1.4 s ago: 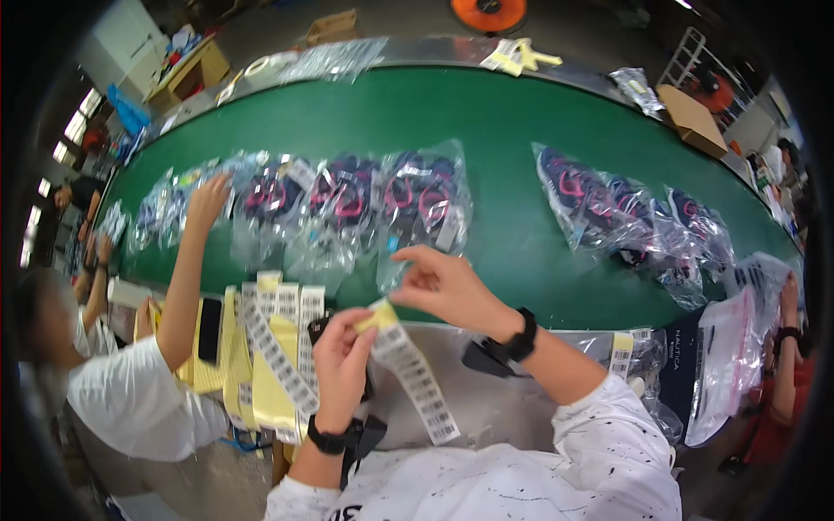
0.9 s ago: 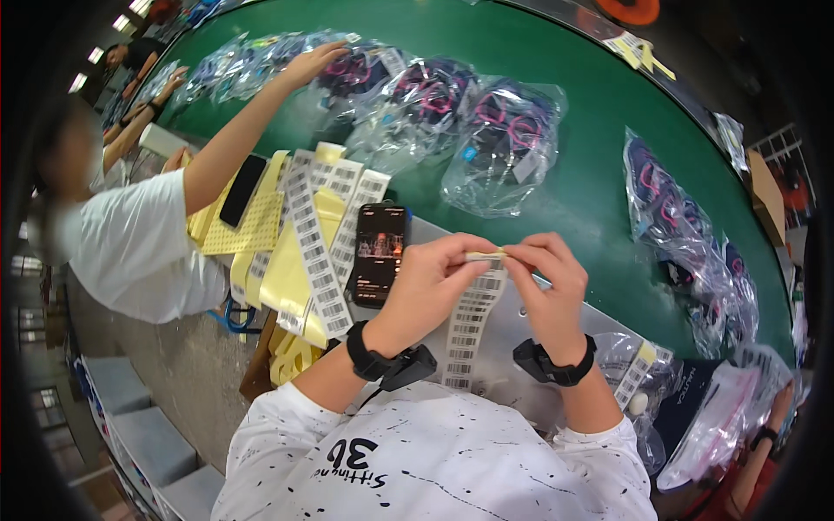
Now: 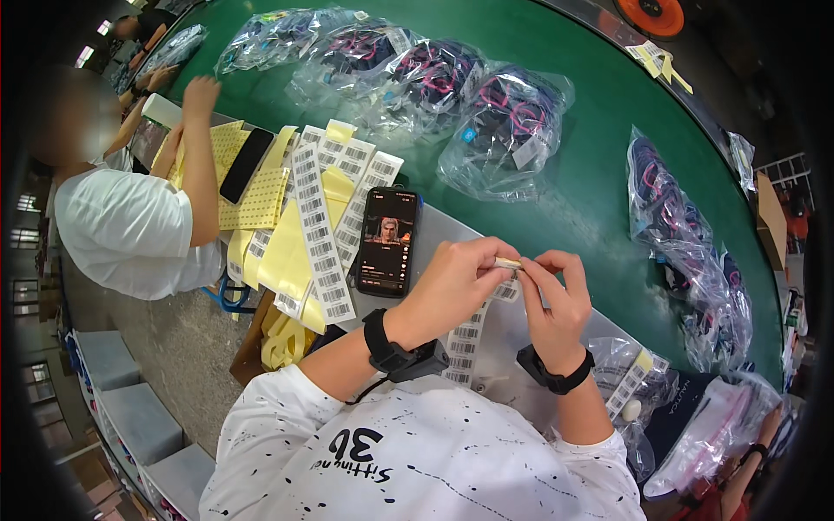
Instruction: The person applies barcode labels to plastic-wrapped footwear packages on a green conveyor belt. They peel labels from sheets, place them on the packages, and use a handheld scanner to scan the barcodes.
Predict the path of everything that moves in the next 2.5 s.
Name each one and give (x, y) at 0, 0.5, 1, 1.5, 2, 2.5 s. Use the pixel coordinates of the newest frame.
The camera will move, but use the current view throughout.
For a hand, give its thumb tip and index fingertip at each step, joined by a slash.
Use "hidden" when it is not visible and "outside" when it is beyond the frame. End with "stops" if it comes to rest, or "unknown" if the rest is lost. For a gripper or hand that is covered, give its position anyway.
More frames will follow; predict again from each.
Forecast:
strip of barcode labels on yellow backing: (469, 326) (470, 325) (482, 302) (491, 305) (495, 304) (485, 303)
single white barcode label: hidden (527, 265) (602, 140) (588, 96) (546, 88) (554, 80)
navy and pink shoes in clear plastic bag: (506, 128) (506, 128) (506, 128) (484, 119) (484, 107) (468, 92)
left hand: (505, 271)/(513, 258) (508, 273)/(512, 258) (482, 266)/(484, 231) (480, 267)/(482, 239) (485, 274)/(487, 242) (478, 269)/(486, 243)
right hand: (526, 273)/(529, 260) (525, 279)/(529, 271) (589, 174)/(603, 159) (561, 108)/(585, 101) (551, 85)/(555, 88) (650, 152)/(657, 133)

